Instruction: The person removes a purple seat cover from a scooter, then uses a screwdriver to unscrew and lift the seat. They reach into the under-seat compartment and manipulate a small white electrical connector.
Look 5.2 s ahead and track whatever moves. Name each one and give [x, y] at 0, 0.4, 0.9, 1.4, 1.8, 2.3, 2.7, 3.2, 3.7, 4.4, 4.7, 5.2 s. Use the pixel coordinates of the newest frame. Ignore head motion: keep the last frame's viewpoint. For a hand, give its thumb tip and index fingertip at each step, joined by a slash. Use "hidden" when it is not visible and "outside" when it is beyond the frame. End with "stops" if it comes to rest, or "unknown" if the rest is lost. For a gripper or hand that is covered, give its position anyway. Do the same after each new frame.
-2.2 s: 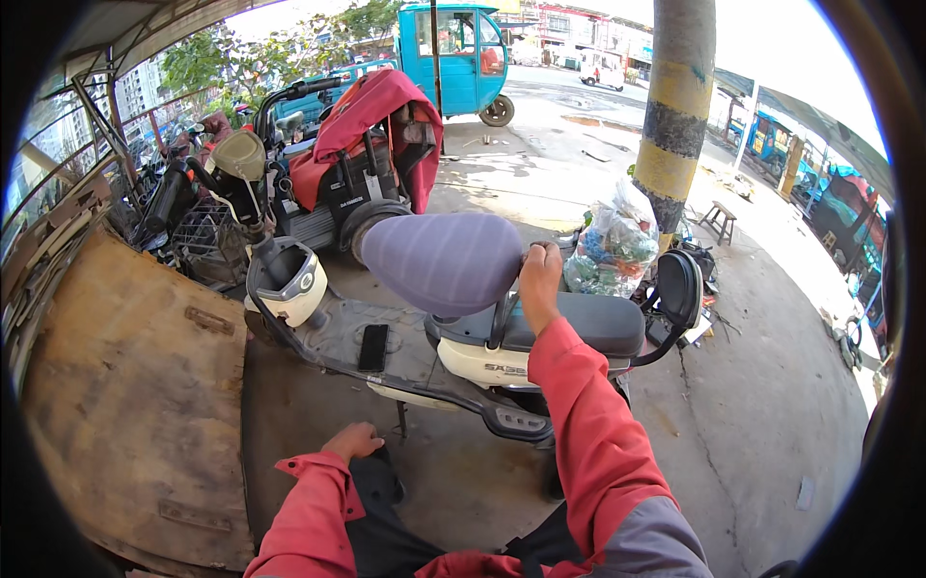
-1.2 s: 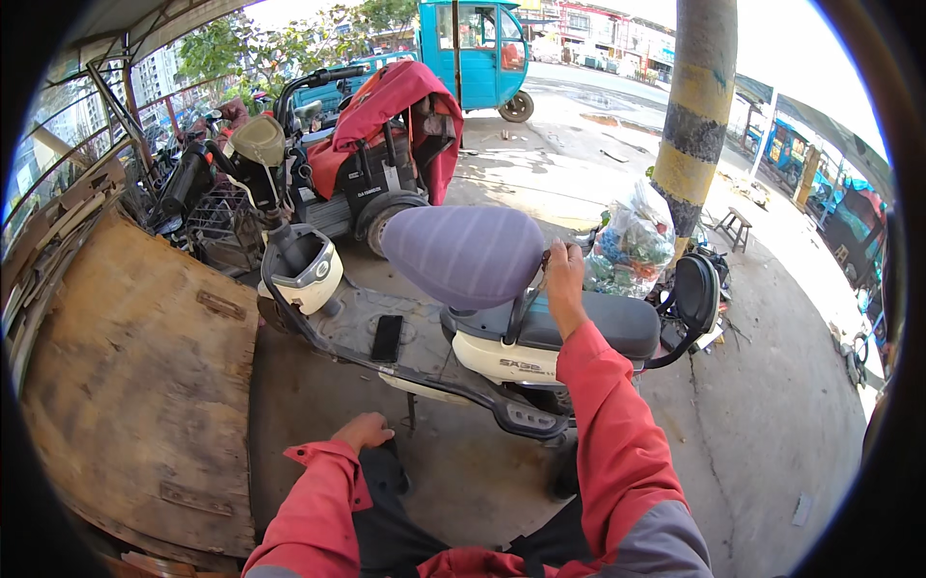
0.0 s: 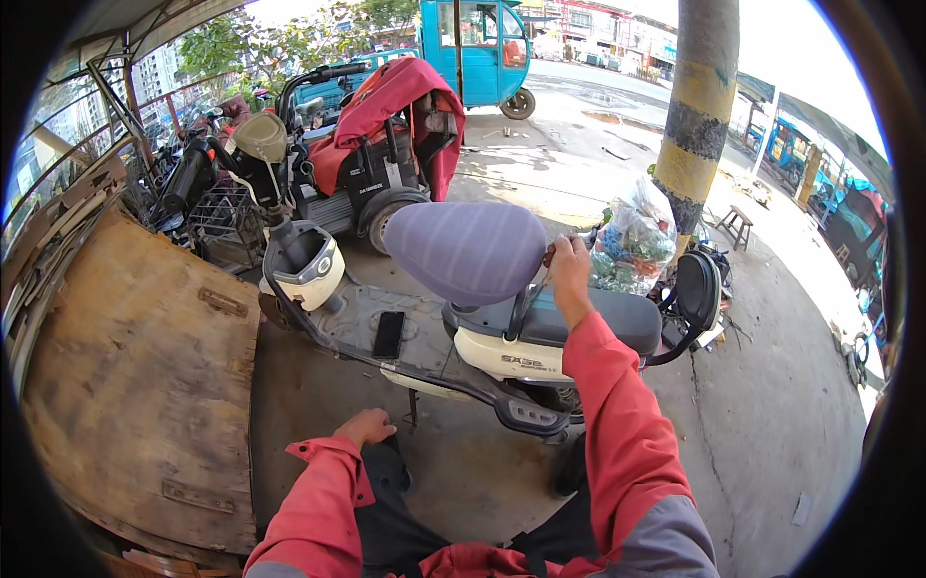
right hand: [562, 241]/[554, 241] [563, 243]/[555, 250] [561, 240]/[553, 250] [561, 234]/[551, 247] [560, 238]/[553, 250] [561, 236]/[550, 251] [553, 235]/[545, 243] [551, 237]/[544, 243] [561, 241]/[550, 249] [543, 249]/[545, 238] stops

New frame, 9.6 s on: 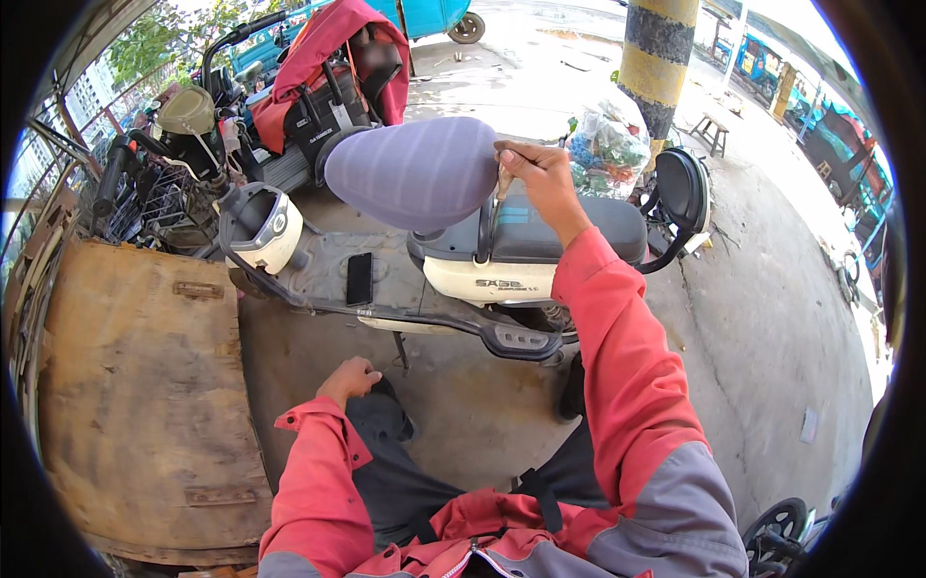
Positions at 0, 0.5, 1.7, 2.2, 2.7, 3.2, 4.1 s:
right hand: [501, 152]/[493, 146] [512, 148]/[499, 143] [510, 149]/[502, 153] [499, 159]/[517, 156] [509, 158]/[518, 146] [507, 157]/[515, 145] [509, 124]/[509, 137]

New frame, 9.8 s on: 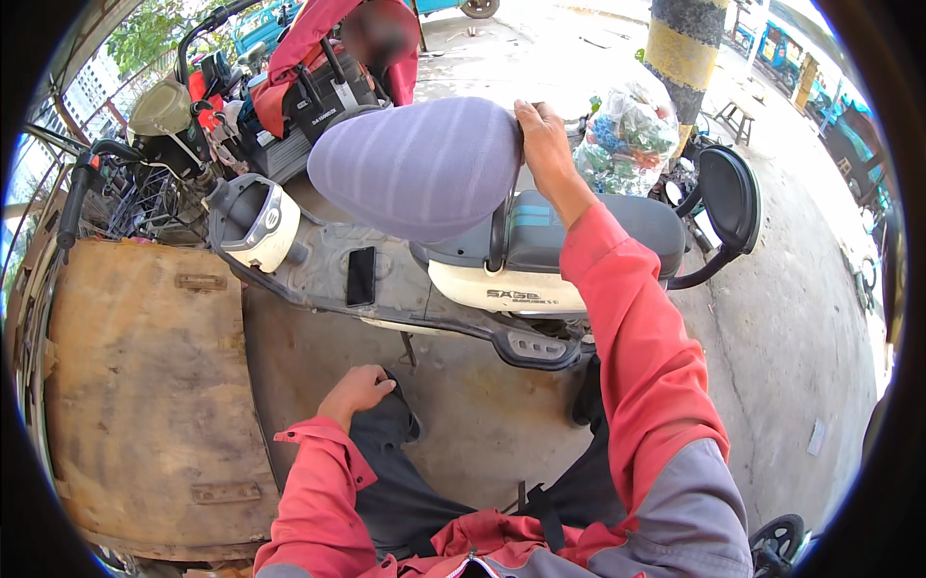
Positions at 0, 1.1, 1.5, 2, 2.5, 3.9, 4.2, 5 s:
left hand: [393, 383]/[384, 382] [393, 384]/[383, 383] [394, 384]/[384, 383] [432, 345]/[426, 335] [511, 233]/[486, 221] [517, 231]/[501, 231] stops

